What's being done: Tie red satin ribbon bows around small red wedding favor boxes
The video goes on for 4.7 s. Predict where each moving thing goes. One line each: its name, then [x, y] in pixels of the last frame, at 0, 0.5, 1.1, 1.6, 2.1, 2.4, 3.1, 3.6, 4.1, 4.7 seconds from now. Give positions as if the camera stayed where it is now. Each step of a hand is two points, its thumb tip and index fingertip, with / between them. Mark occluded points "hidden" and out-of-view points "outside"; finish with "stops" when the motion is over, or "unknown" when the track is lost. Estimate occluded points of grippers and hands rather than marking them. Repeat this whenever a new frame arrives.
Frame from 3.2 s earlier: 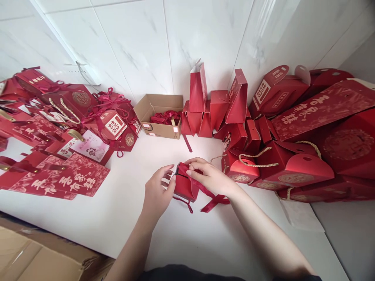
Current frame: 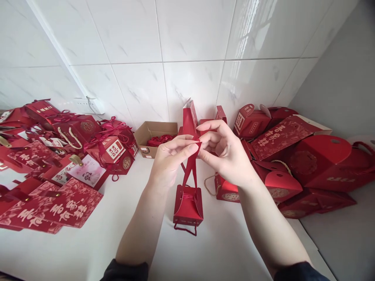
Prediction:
small red favor box with cord handles: [188, 206] [192, 202] [193, 209] [195, 210] [194, 207] [194, 206] [196, 209] [196, 211] [194, 220] [195, 220]
red satin ribbon: [192, 160] [194, 162] [196, 171] [201, 172] [201, 172] [198, 172] [199, 173] [199, 176] [198, 185] [193, 196]
left hand: [196, 146]/[196, 143] [198, 145]/[194, 141] [202, 197]/[200, 194] [198, 198]/[197, 194] [197, 200]/[197, 194] [195, 201]/[196, 197] [197, 202]/[196, 202] [198, 204]/[196, 204] [196, 214]/[195, 215] [196, 213]/[195, 214]
right hand: [197, 151]/[199, 134] [191, 160]/[199, 145] [200, 156]/[203, 151] [205, 151]/[209, 149] [208, 145]/[206, 153] [205, 146]/[209, 156] [203, 148]/[205, 156] [205, 150]/[206, 156] [197, 160]/[197, 158] [202, 196]/[194, 192]

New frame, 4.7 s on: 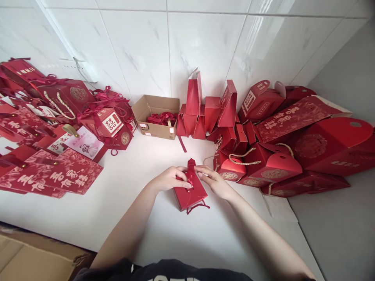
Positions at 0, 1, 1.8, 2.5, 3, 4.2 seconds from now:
small red favor box with cord handles: [191, 193] [191, 199] [190, 201] [189, 200] [190, 203] [189, 194]
red satin ribbon: [191, 172] [194, 176] [196, 176] [200, 176] [197, 179] [199, 171]
left hand: [192, 187]/[192, 188] [192, 194]/[189, 194] [192, 195]/[190, 194] [192, 196]/[192, 195] [192, 200]/[191, 197] [195, 187]/[193, 181]
right hand: [199, 173]/[192, 169] [192, 186]/[185, 187] [194, 190]/[194, 186] [201, 186]/[198, 182] [198, 199]/[194, 194] [194, 184]/[193, 185]

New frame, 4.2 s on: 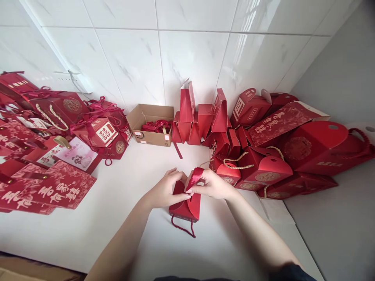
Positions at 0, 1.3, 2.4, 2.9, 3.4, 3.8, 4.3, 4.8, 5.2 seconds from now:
red satin ribbon: [195, 178] [197, 177] [197, 176] [179, 176] [185, 182] [187, 184] stops
left hand: [191, 195]/[189, 189] [191, 192]/[193, 192] [195, 185]/[195, 191] [196, 189]/[193, 194] [197, 184]/[193, 192] [195, 180]/[192, 188] [196, 182]/[191, 189] [195, 182]/[191, 190] [196, 189]/[191, 195]
right hand: [189, 192]/[189, 193] [191, 192]/[191, 189] [194, 183]/[196, 185] [181, 177]/[184, 180] [196, 183]/[195, 186] [203, 186]/[198, 189] [200, 185]/[200, 187] [207, 191]/[196, 188] [201, 188]/[196, 189]

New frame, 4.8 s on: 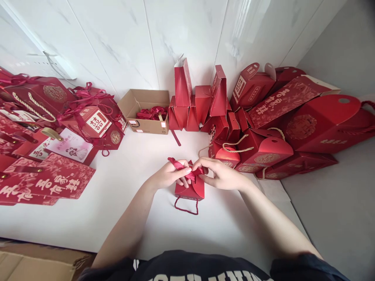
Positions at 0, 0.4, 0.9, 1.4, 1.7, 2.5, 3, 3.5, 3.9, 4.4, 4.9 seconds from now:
red satin ribbon: [187, 172] [186, 172] [186, 173] [190, 172] [192, 173] [190, 171] [191, 174] [192, 179] [188, 182] stops
left hand: [193, 168]/[189, 175] [193, 175]/[189, 180] [193, 171]/[189, 179] [193, 168]/[188, 175] [195, 170]/[192, 175] [188, 160]/[196, 168] [193, 169]/[194, 176] [191, 183]/[196, 180] [188, 174]/[192, 174] [188, 175]/[188, 176] [188, 175]/[188, 176]
right hand: [205, 176]/[194, 173] [199, 173]/[194, 174] [198, 174]/[200, 176] [195, 192]/[197, 194] [195, 196]/[195, 194] [199, 174]/[201, 174] [201, 191]/[199, 194] [204, 177]/[199, 175] [197, 175]/[192, 176] [202, 174]/[199, 173] [199, 177]/[196, 174]

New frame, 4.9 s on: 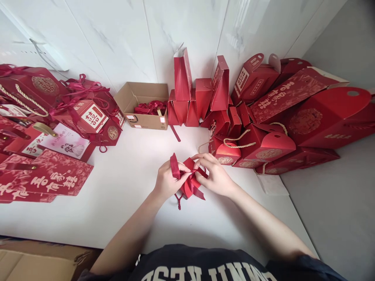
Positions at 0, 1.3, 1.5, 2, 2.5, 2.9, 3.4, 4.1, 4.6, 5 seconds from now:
red satin ribbon: [189, 178] [196, 168] [194, 169] [191, 172] [190, 174] [190, 176] [187, 175] stops
left hand: [188, 171]/[188, 172] [188, 171]/[188, 173] [188, 171]/[189, 173] [188, 173]/[189, 171] [169, 167]/[174, 172] [166, 164]/[169, 176] [161, 167]/[161, 179] [183, 172]/[169, 177] [178, 167]/[166, 174] [180, 174]/[170, 181]
right hand: [199, 173]/[197, 170] [226, 153]/[216, 149] [206, 155]/[199, 157] [196, 168]/[202, 168] [199, 174]/[209, 177] [203, 170]/[213, 178] [206, 169]/[216, 175] [200, 169]/[207, 175] stops

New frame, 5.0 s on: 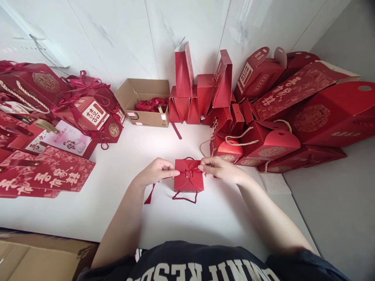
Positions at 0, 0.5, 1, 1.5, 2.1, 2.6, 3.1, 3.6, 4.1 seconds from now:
small red favor box with cord handles: [188, 176] [188, 177] [188, 175] [183, 183] [185, 182] [185, 181] [186, 176] [186, 177] [185, 180]
red satin ribbon: [187, 172] [187, 172] [187, 171] [184, 180] [186, 177] [185, 177] [186, 173] stops
left hand: [180, 171]/[171, 178] [175, 170]/[177, 181] [175, 162]/[174, 171] [176, 175]/[169, 186] [176, 179]/[170, 188] [176, 173]/[167, 187] [175, 175]/[164, 183] [174, 174]/[168, 182] [183, 176]/[182, 178]
right hand: [199, 167]/[206, 174] [201, 169]/[208, 176] [205, 177]/[216, 184] [201, 171]/[206, 179] [197, 166]/[200, 170] [197, 170]/[200, 176] [199, 168]/[206, 171] [197, 169]/[208, 171] [194, 168]/[203, 170]

